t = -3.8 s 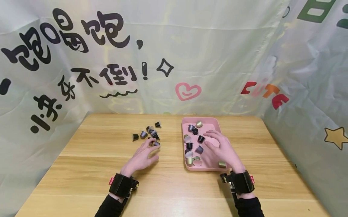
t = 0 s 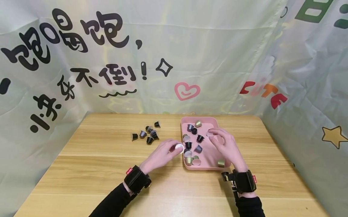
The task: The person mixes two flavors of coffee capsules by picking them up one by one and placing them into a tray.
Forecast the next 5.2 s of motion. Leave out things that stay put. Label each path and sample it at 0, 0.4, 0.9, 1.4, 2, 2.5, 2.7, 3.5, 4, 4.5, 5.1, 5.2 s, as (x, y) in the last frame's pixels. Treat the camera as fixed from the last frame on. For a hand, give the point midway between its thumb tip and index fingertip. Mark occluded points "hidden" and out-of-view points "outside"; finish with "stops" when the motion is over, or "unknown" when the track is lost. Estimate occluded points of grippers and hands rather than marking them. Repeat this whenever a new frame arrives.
gray-blue coffee capsule: (179, 148) (188, 149) (197, 149) (200, 153) (202, 157) stops
left hand: (185, 148) (194, 149) (203, 150) (205, 151) (195, 147) (176, 142) (169, 141) (157, 137) (154, 140) (155, 144) (158, 146) (159, 145)
right hand: (213, 135) (214, 134) (216, 133) (216, 132) (216, 133) (211, 134) (210, 135) (204, 137) stops

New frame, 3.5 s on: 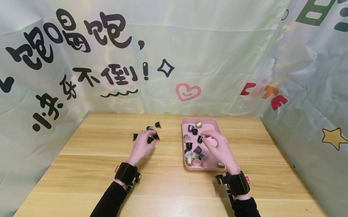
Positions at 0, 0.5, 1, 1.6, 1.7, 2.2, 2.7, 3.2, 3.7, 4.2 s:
black coffee capsule: (150, 140) (150, 140) (150, 142) (151, 143) (152, 143) (163, 139) (180, 139) (191, 140) (195, 141) (194, 141)
left hand: (158, 137) (155, 140) (156, 144) (158, 146) (160, 145) (171, 139) (187, 140) (198, 141) (197, 137) (177, 143)
right hand: (205, 138) (205, 138) (206, 138) (207, 138) (207, 138) (208, 139) (211, 140) (215, 139) (215, 139) (204, 136)

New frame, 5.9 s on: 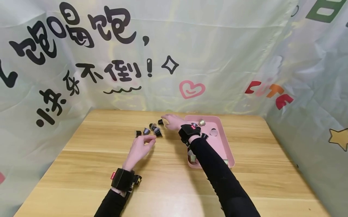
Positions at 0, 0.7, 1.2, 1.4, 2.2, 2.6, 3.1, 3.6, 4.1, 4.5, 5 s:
black coffee capsule: (160, 122) (161, 122) (162, 124) (162, 125) (168, 123) (175, 121) (189, 121) (204, 122) (210, 127) (211, 132) (212, 135)
right hand: (166, 121) (162, 122) (167, 125) (165, 124) (170, 125) (176, 123) (190, 124) (205, 125) (211, 130) (213, 134) (214, 138)

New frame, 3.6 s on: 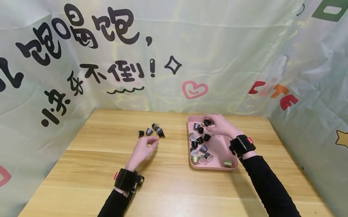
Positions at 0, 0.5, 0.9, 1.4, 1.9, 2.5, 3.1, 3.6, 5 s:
black coffee capsule: (207, 122) (213, 128) (214, 133) (215, 136) (215, 138) stops
left hand: (161, 142) (161, 142) (161, 142) (161, 143) (161, 142) (161, 141) (168, 137) (168, 136) (170, 144)
right hand: (208, 126) (214, 131) (216, 135) (217, 138) (218, 140) (215, 137) (211, 140) stops

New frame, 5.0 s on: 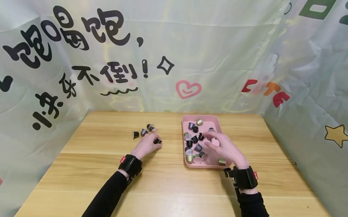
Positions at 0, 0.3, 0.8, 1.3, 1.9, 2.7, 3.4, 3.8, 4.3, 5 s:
black coffee capsule: (158, 141) (160, 139) (166, 138) (170, 140) (174, 144) (181, 145) (192, 147) (201, 145) (215, 158) (215, 158)
left hand: (165, 144) (167, 142) (172, 142) (177, 143) (181, 146) (189, 147) (201, 150) (208, 145) (193, 144) (160, 139)
right hand: (207, 140) (207, 139) (208, 138) (209, 138) (208, 138) (208, 138) (212, 136) (214, 134) (214, 134) (205, 137)

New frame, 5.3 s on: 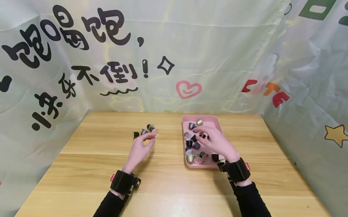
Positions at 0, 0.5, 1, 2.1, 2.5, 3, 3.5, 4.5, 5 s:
left hand: (158, 138) (154, 137) (149, 135) stops
right hand: (198, 134) (178, 131) (167, 130) (157, 134) (157, 131) (155, 132) (154, 133) (155, 136) (159, 138)

